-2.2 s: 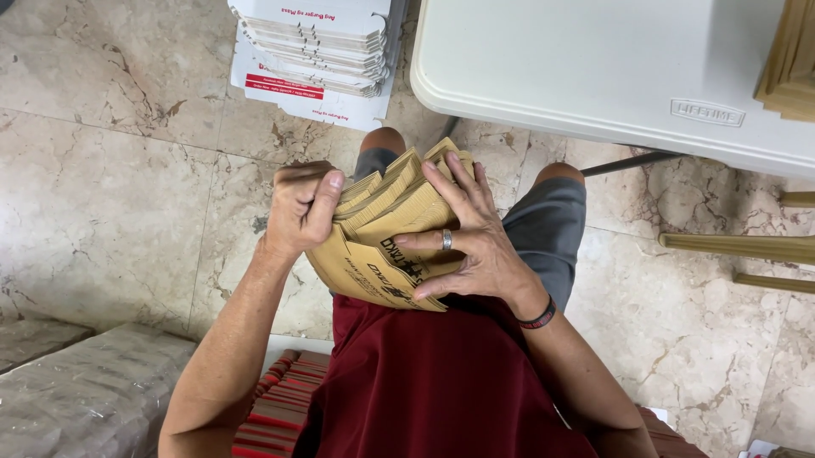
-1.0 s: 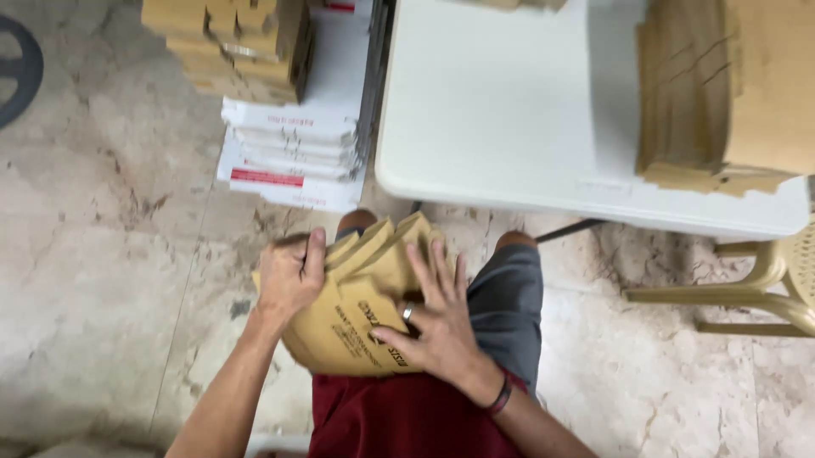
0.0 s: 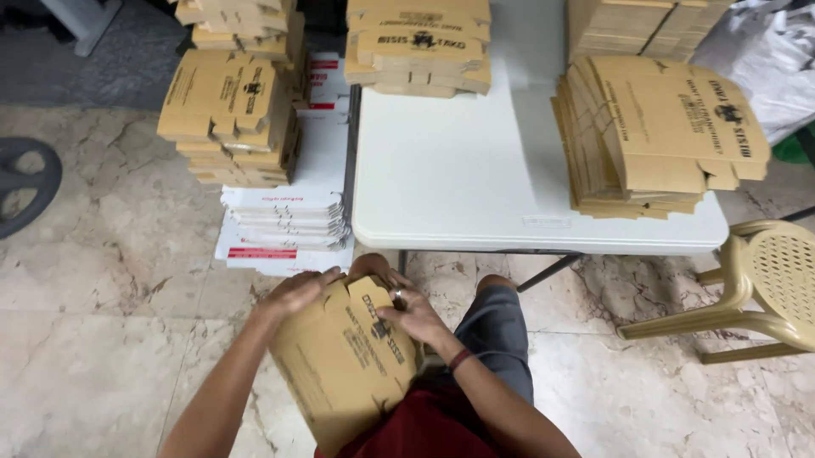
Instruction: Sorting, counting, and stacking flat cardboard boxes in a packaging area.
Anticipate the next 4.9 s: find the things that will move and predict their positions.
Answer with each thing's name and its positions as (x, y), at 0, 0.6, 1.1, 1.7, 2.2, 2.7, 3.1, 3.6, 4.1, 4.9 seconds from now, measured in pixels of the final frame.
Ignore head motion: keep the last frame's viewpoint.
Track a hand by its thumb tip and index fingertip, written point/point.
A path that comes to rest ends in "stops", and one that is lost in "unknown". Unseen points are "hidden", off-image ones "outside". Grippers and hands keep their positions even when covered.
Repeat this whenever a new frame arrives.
bundle of flat brown cardboard boxes: (346, 356) (349, 354) (311, 370) (327, 254) (433, 194) (410, 180) stops
bundle of flat brown cardboard boxes: hidden hidden hidden hidden hidden (473, 107) (768, 29) (662, 118) (667, 124) (658, 123)
left hand: (347, 272)/(337, 292) (313, 322)/(308, 304) unknown
right hand: (378, 319)/(386, 312) (393, 318)/(400, 317) (329, 323)/(332, 320) (289, 150)/(294, 135) (442, 110)/(442, 114) (514, 24)/(513, 18) outside (708, 85)/(746, 108) (693, 103)/(747, 106) (693, 110)/(753, 106)

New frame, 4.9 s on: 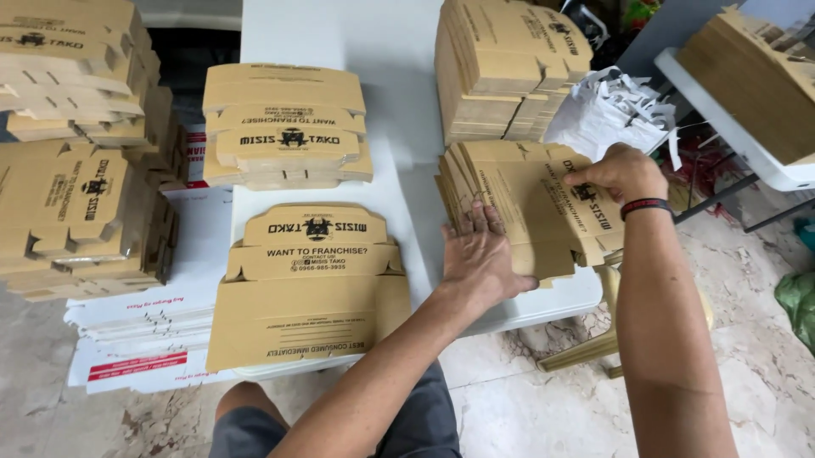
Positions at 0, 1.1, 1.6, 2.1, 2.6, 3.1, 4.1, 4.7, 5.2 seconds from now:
bundle of flat brown cardboard boxes: (537, 204) (539, 208) (537, 207) (549, 192) (506, 208) (480, 230) (510, 221) (447, 323) outside
left hand: (537, 287)/(489, 207) (544, 285)/(489, 210) (542, 285)/(487, 210) (534, 290)/(479, 206) (435, 207)/(375, 139) (429, 209)/(423, 146) (426, 209)/(399, 122) (379, 375)/(360, 339) outside
right hand: (563, 186)/(606, 183) (559, 185)/(600, 180) (566, 183)/(600, 182) (590, 153)/(588, 154) (493, 184)/(539, 194) (508, 236)/(528, 188) (507, 206)/(571, 230) (474, 355)/(490, 395) (397, 456)/(404, 390)

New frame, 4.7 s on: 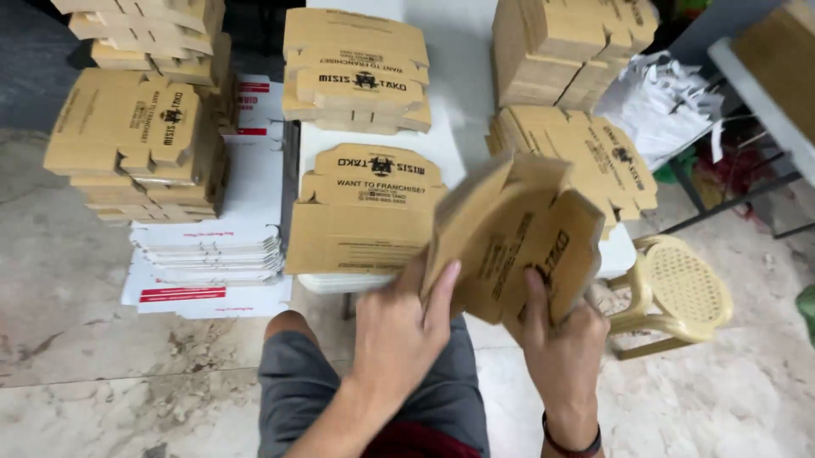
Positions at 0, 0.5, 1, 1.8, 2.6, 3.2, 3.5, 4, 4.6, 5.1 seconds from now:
bundle of flat brown cardboard boxes: (512, 242) (394, 411) (342, 412) (342, 425) (343, 425) (345, 427) (349, 416) (345, 415) stops
left hand: (456, 272)/(437, 246) (373, 394)/(340, 410) (272, 405)/(275, 390) (283, 340)/(270, 389) (249, 349)/(250, 400) stops
right hand: (529, 275)/(538, 313) (451, 356)/(457, 307) (346, 338)/(381, 340) (297, 394)/(329, 369) (389, 438)/(373, 417) (388, 423)/(391, 422) (387, 392)/(370, 389) (382, 425)/(369, 405) (385, 440)/(357, 400) (376, 426)/(357, 401)

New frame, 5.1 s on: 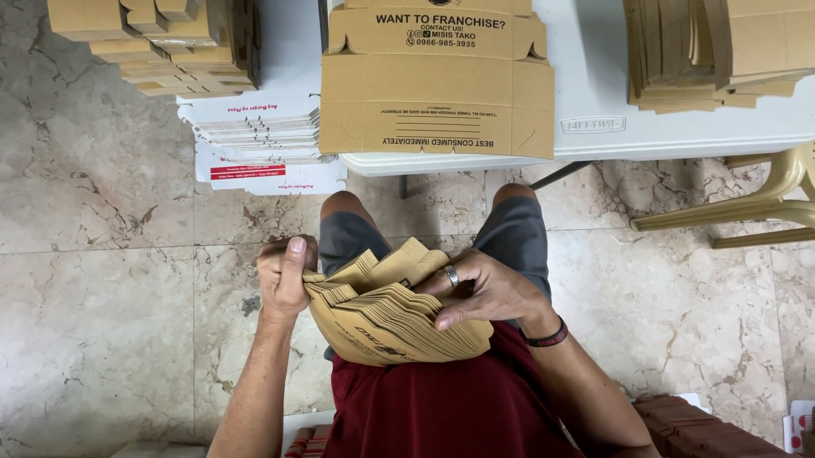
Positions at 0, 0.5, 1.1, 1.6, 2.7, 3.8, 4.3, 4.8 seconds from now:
bundle of flat brown cardboard boxes: (395, 309) (380, 299) (383, 296) (379, 296) (365, 301) (361, 299) (356, 275) (386, 195)
bundle of flat brown cardboard boxes: hidden hidden hidden hidden hidden hidden (368, 346) outside
left hand: (298, 240)/(309, 285) (290, 228)/(301, 271) (287, 227)/(299, 270) (288, 228)/(299, 272) (301, 219)/(323, 245) (373, 234)/(366, 225) (322, 262)/(312, 224) unknown
right hand: (431, 325)/(409, 298) (418, 301)/(396, 272) (416, 294)/(397, 264) (412, 314)/(393, 275) (407, 307)/(424, 295) (415, 317)/(437, 310) (479, 353)/(471, 356) outside

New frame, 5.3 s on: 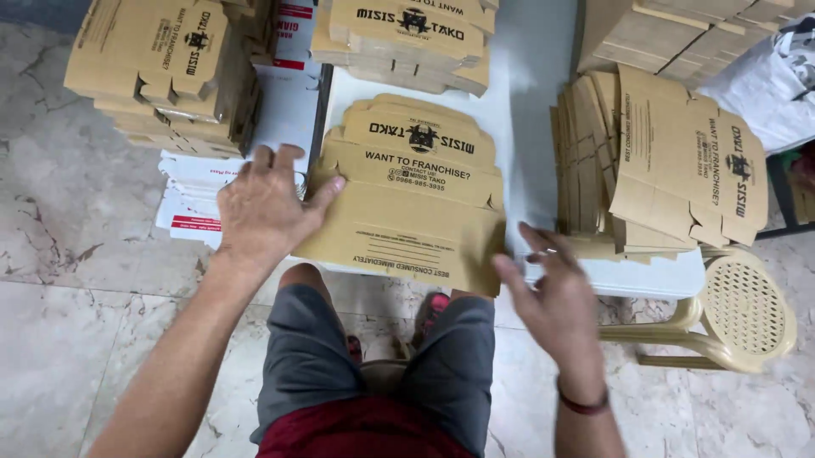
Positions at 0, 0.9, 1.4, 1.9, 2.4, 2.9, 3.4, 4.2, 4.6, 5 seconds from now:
bundle of flat brown cardboard boxes: (405, 197) (397, 181) (442, 128) (431, 139) (439, 47) outside outside outside stops
left hand: (341, 176)/(298, 161) (330, 190)/(317, 159) (347, 156)/(316, 105) (353, 177)/(301, 94) (341, 111)/(322, 44) outside outside outside outside outside
right hand: (508, 255)/(529, 229) (495, 186)/(524, 168) (512, 190)/(557, 143) (484, 191)/(511, 160) (533, 134)/(540, 103) outside (546, 10)/(521, 39) (389, 44)/(404, 85) (388, 43)/(410, 92) (394, 54)/(391, 71)

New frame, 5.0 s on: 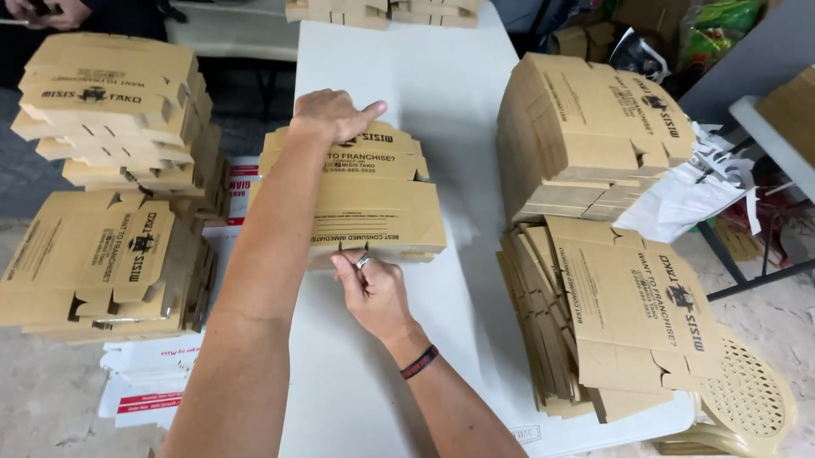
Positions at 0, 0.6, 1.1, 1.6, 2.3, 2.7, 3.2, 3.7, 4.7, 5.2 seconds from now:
bundle of flat brown cardboard boxes: (367, 191) (344, 187) stops
bundle of flat brown cardboard boxes: (630, 303) (630, 303) (630, 303) (623, 305) (626, 304) (645, 306) (523, 386) (416, 394) (421, 441) outside
left hand: (388, 101)/(346, 141) (394, 86)/(353, 99) (559, 307)/(517, 269) (629, 364)/(550, 304) (621, 368)/(546, 303) (613, 381)/(540, 312) (393, 434)/(288, 387) (351, 437)/(304, 353) outside/(279, 364) outside
right hand: (339, 258)/(338, 270) (315, 286)/(330, 285) (665, 340)/(666, 349) (655, 280)/(686, 274) (641, 280)/(690, 263) (705, 267)/(688, 264) (546, 378)/(578, 360) (473, 421)/(481, 297) outside/(457, 456) outside

